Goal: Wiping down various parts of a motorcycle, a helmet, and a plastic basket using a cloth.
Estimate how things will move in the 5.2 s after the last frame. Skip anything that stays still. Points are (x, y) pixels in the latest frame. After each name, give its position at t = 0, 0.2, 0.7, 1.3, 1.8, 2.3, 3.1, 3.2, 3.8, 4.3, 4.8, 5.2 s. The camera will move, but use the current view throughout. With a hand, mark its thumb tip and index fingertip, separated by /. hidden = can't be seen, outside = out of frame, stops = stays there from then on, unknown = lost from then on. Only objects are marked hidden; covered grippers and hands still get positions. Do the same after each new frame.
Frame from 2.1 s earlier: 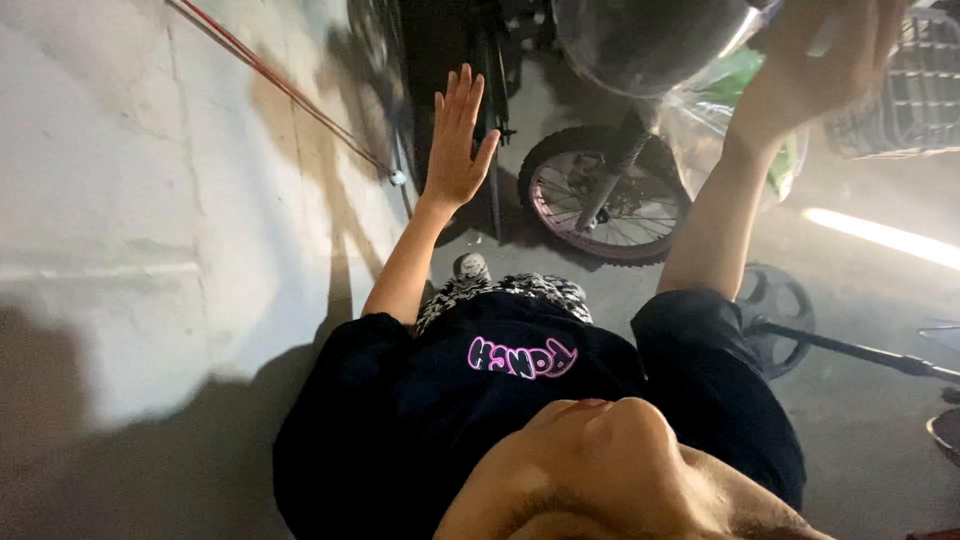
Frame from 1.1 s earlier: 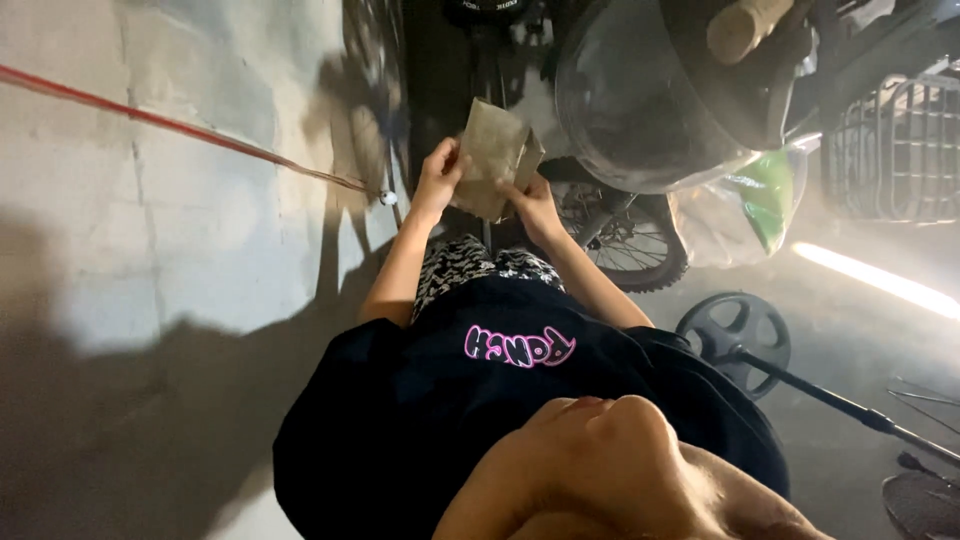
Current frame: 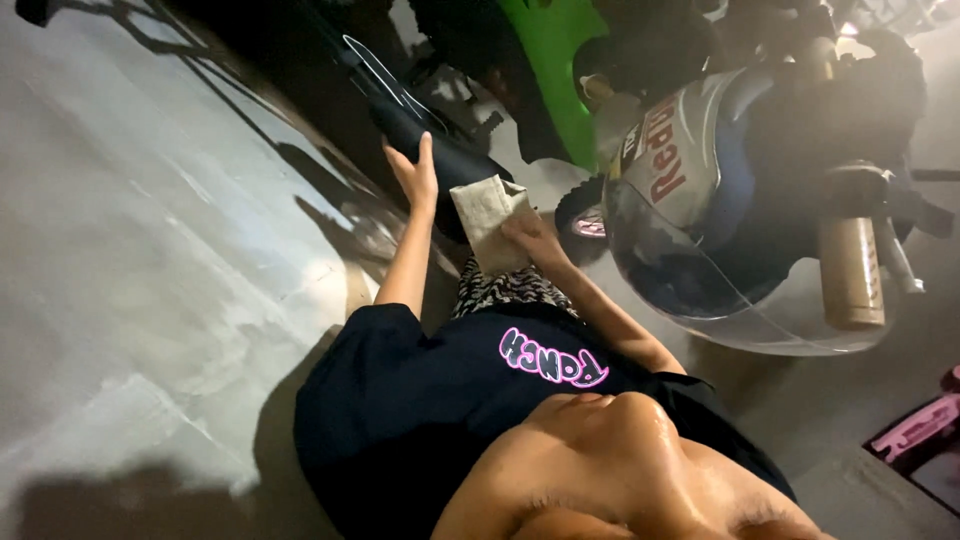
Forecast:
folded beige cloth: (492, 222) (480, 213) (492, 189) (495, 183) (526, 152) (466, 136) (434, 105) (462, 121) (423, 101) (466, 150) (455, 115) (460, 119)
left hand: (424, 133)/(382, 140) (427, 130)/(384, 130) (441, 103)/(397, 102) (443, 95)/(376, 55) (418, 83)/(420, 56) (417, 71)/(426, 60) (393, 61)/(414, 40) (402, 70)/(418, 53) (368, 58)/(385, 16) (383, 70)/(415, 57) (387, 52)/(411, 38) (398, 61)/(416, 39)
right hand: (507, 230)/(503, 227) (493, 215)/(489, 212) (503, 192)/(501, 195) (507, 186)/(509, 187) (515, 166)/(530, 160) (458, 193)/(459, 140) (408, 136)/(414, 77) (439, 150)/(460, 109) (395, 118)/(397, 56) (441, 187)/(457, 124) (432, 143)/(455, 80) (440, 150)/(452, 82)

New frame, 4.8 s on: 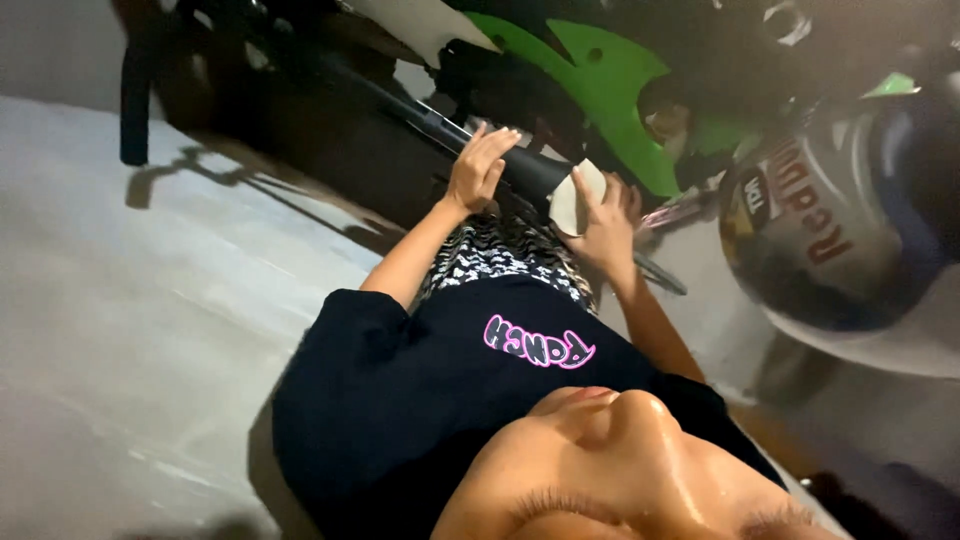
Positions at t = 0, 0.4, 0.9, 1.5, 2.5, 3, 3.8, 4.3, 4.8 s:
folded beige cloth: (578, 198) (578, 198) (545, 182) (537, 176) (460, 135) (457, 141) (406, 118) (366, 92) (324, 70)
left hand: (503, 158)/(517, 136) (513, 162)/(518, 133) (483, 157)/(471, 120) (379, 115)/(399, 80) (363, 114)/(385, 79) (358, 109)/(366, 64) (341, 125)/(316, 79) (256, 107)/(209, 67) (192, 35)/(164, 3)
right hand: (555, 227)/(574, 167) (559, 228)/(569, 168) (532, 205)/(520, 139) (516, 202)/(517, 135) (449, 159)/(454, 100) (449, 162)/(448, 102) (399, 118)/(385, 77) (358, 110)/(344, 50) (324, 96)/(300, 28)

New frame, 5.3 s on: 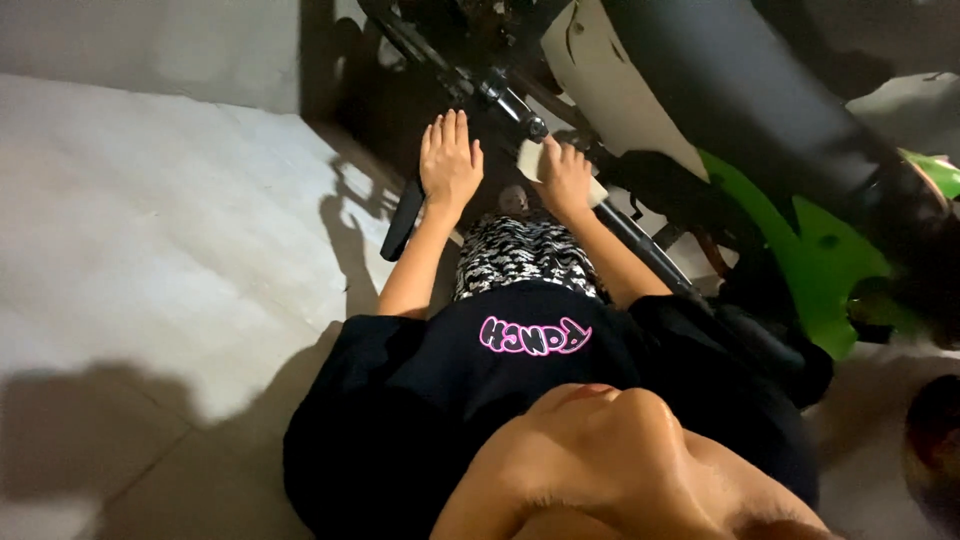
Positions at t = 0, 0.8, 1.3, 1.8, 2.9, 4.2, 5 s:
folded beige cloth: (554, 168) (566, 130) outside (549, 5) outside (434, 194) (502, 119)
left hand: (475, 140)/(458, 110) (481, 128)/(462, 99) (503, 129)/(479, 72) (497, 136)/(480, 72) (463, 141)/(436, 99) (370, 229)/(344, 212) (445, 167)/(414, 151)
right hand: (533, 182)/(548, 132) (547, 159)/(547, 103) outside (543, 32)/outside outside (418, 238)/(385, 230) (513, 159)/(495, 113)

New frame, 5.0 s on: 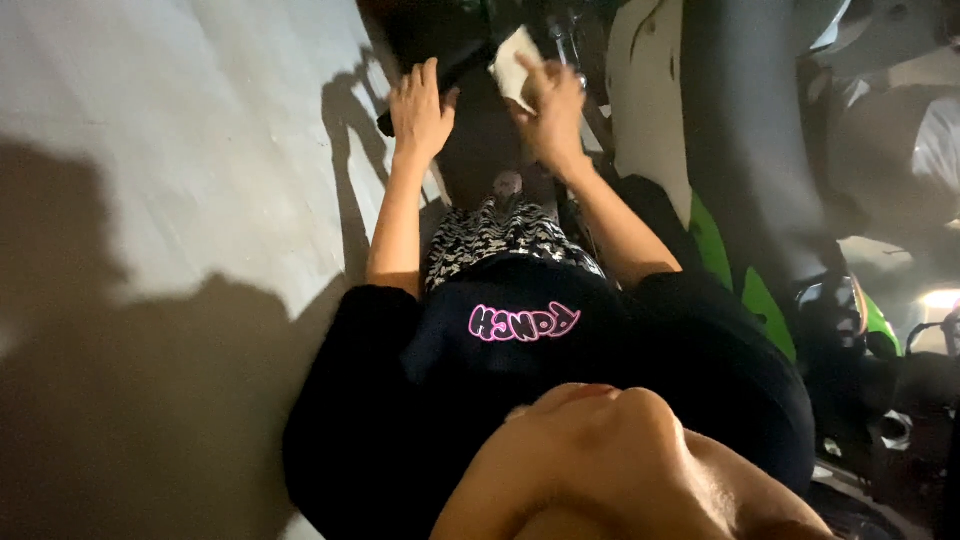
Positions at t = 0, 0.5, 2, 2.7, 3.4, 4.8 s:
folded beige cloth: (522, 69) (566, 109) outside (494, 43) hidden (550, 145)
left hand: (451, 89)/(429, 57) (481, 64)/(468, 35) (507, 43)/(516, 7) (421, 83)/(397, 39) (452, 88)/(442, 50) (502, 44)/outside
right hand: (514, 114)/(519, 57) (558, 121)/(555, 92) outside (472, 46)/(479, 18) unknown

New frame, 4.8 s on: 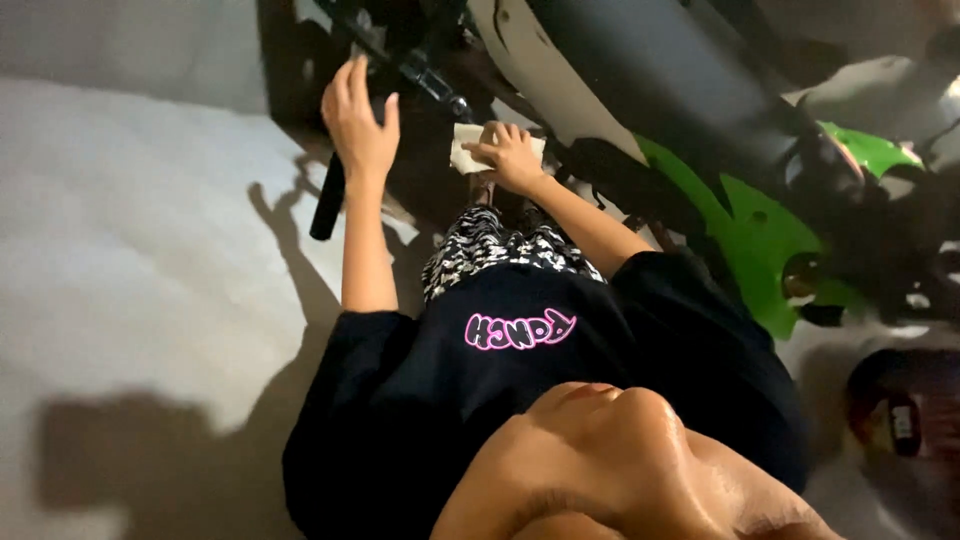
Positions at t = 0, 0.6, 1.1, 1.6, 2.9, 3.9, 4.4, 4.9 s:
folded beige cloth: (489, 148) (537, 159) (579, 93) (607, 12) hidden (698, 17) outside (736, 117)
left hand: (392, 95)/(361, 59) outside outside (453, 18)/outside outside outside outside (571, 23)/outside
right hand: (484, 183)/(463, 147) (538, 189)/(533, 160) (569, 123)/(580, 89) (591, 16)/outside unknown

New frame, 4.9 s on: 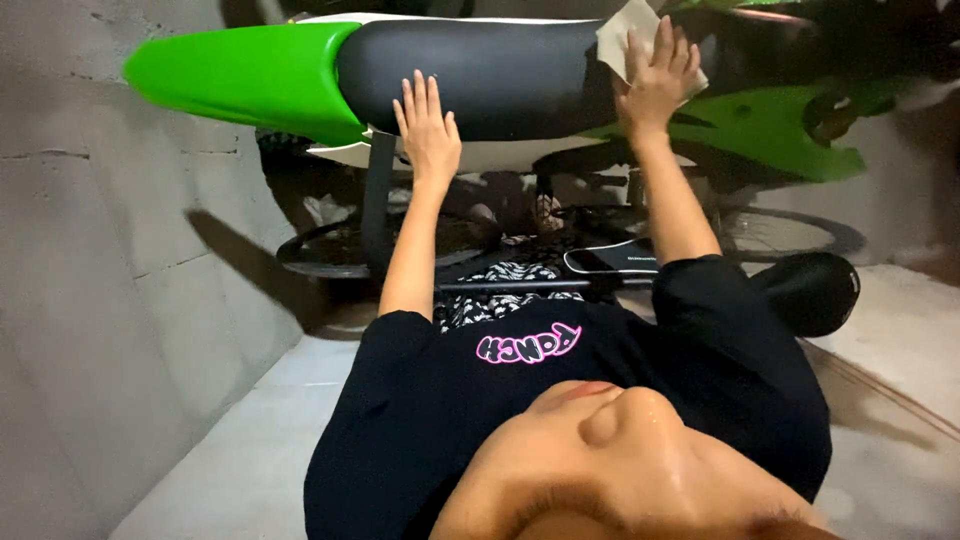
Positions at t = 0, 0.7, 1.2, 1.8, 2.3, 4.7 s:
folded beige cloth: (642, 48) (589, 130) (460, 26) (656, 9) (518, 39) outside
left hand: (449, 112)/(427, 74) (449, 107)/(423, 69) (457, 107)/(411, 63) (452, 104)/(413, 54) (457, 105)/(421, 53) (593, 96)/(569, 36)
right hand: (611, 70)/(624, 31) (577, 126)/(579, 102) (437, 43)/(444, 12) (604, 7)/outside (500, 64)/(508, 12) outside

